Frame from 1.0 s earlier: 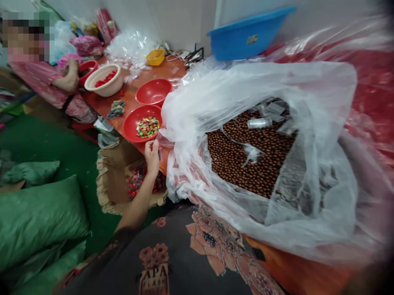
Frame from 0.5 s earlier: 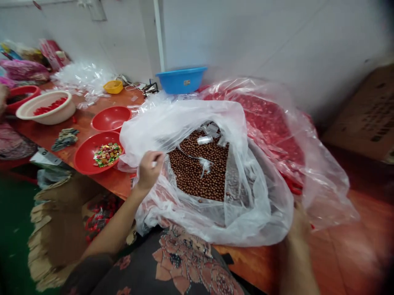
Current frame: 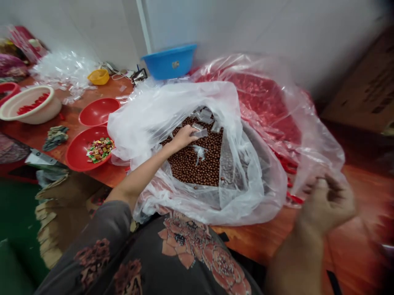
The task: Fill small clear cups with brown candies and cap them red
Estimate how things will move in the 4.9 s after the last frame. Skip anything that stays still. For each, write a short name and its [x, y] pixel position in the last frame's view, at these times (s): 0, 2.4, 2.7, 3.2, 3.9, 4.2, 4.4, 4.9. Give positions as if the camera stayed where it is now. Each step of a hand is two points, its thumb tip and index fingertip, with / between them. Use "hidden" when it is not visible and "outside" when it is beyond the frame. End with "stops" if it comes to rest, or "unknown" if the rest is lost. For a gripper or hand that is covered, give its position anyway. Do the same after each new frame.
small clear cup: [199, 132] [190, 170] [193, 171] [197, 175] [190, 177] [190, 179] [189, 177] [193, 181]
red plastic cap: hidden [299, 193] [316, 201] [220, 166] [203, 169] [205, 169] [204, 169] [208, 164]
left hand: [196, 140]/[199, 134] [191, 176]/[193, 168] [194, 178]/[194, 167] [197, 182]/[198, 172] [186, 176]/[191, 172] [191, 187]/[193, 173] [192, 187]/[194, 173] [195, 189]/[197, 176]
right hand: [311, 181]/[313, 174] [292, 190]/[303, 196] [355, 209]/[340, 198] [226, 172]/[224, 165] [203, 177]/[202, 177] [205, 177]/[203, 176] [204, 178]/[202, 177] [202, 175]/[201, 172]

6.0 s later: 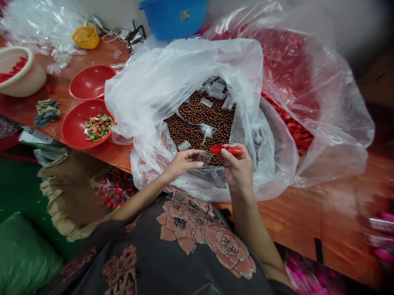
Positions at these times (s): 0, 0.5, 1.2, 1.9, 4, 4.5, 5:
small clear cup: [203, 158] [205, 159] [203, 164] [195, 169] [124, 154] stops
red plastic cap: [224, 150] [218, 150] [206, 158] [201, 162] [125, 147] stops
left hand: [204, 165]/[207, 152] [203, 165]/[207, 152] [204, 167]/[206, 158] [195, 151]/[205, 153] [194, 144]/[194, 136] [192, 143]/[189, 139] [195, 151]/[197, 142]
right hand: [222, 150]/[229, 148] [222, 156]/[220, 148] [203, 171]/[204, 153] [209, 165]/[211, 157] unknown

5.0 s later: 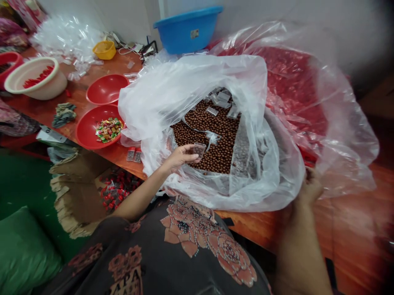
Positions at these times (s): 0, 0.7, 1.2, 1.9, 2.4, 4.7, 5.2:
small clear cup: [199, 151] [212, 163] [216, 168] [209, 175] [212, 171] [126, 153] [126, 153]
red plastic cap: hidden [262, 159] [218, 161] [211, 164] [210, 160] [128, 147] [128, 147]
left hand: [199, 156]/[202, 147] [210, 167]/[214, 162] [215, 174]/[220, 167] [201, 154]/[217, 168] [203, 155]/[220, 165] [208, 117]/[215, 115] [212, 117]/[216, 112]
right hand: [304, 170]/[302, 169] [268, 163]/[275, 155] [224, 168]/[222, 155] [204, 179]/[213, 161] [206, 177]/[219, 158] unknown

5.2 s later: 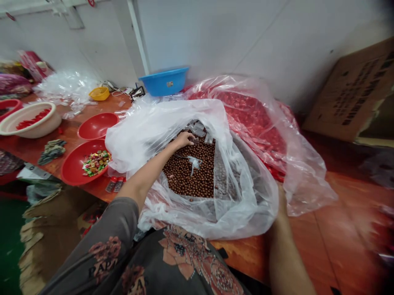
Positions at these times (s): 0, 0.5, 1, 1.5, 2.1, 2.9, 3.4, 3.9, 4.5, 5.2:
small clear cup: [192, 139] [192, 150] [200, 186] [198, 195] [195, 194] [193, 199] [188, 202] [177, 197] [178, 197] [182, 200]
red plastic cap: hidden hidden [260, 184] [201, 188] [203, 190] [197, 195] [190, 194] [183, 190] [185, 189] [189, 193]
left hand: [193, 145]/[195, 140] [194, 156]/[195, 146] [199, 192]/[202, 182] [196, 200]/[201, 191] [192, 200]/[198, 190] [192, 202]/[197, 194] [182, 184]/[194, 192] [170, 178]/[184, 187] [171, 177]/[188, 187] [183, 185]/[193, 193]

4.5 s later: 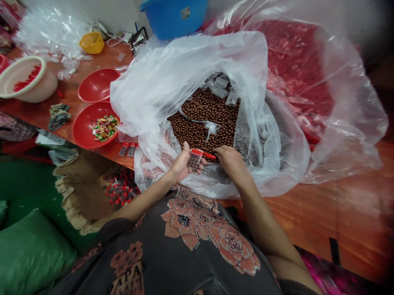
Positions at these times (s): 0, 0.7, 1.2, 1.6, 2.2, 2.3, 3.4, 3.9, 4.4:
small clear cup: [194, 161] [199, 164] [200, 164] [199, 162] [197, 172] [195, 174] hidden hidden hidden
red plastic cap: [201, 153] [206, 157] [209, 158] [209, 154] [198, 163] [197, 165] hidden hidden hidden
left hand: [186, 142]/[205, 152] [201, 149]/[210, 157] [197, 143]/[213, 157] [195, 141]/[210, 155] [200, 153]/[204, 166] [195, 153]/[202, 163] [127, 148]/[134, 144] [169, 63]/[169, 59] [224, 85]/[212, 78]
right hand: [217, 153]/[212, 152] [217, 146]/[213, 146] [222, 149]/[216, 140] [220, 158]/[216, 150] [192, 177]/[197, 156] [189, 179]/[194, 156] [198, 168]/[196, 151] [211, 160]/[211, 145] [210, 160]/[209, 146]

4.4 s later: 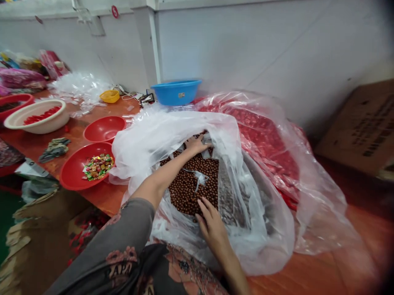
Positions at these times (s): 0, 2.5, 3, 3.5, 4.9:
small clear cup: hidden [205, 202] [201, 202] [201, 213] [187, 226]
red plastic cap: hidden hidden [356, 229] [232, 211] [187, 211]
left hand: [211, 143]/[201, 135] [204, 209]/[205, 202] [201, 210]/[200, 201] [200, 220]/[199, 208] [184, 198]/[198, 213]

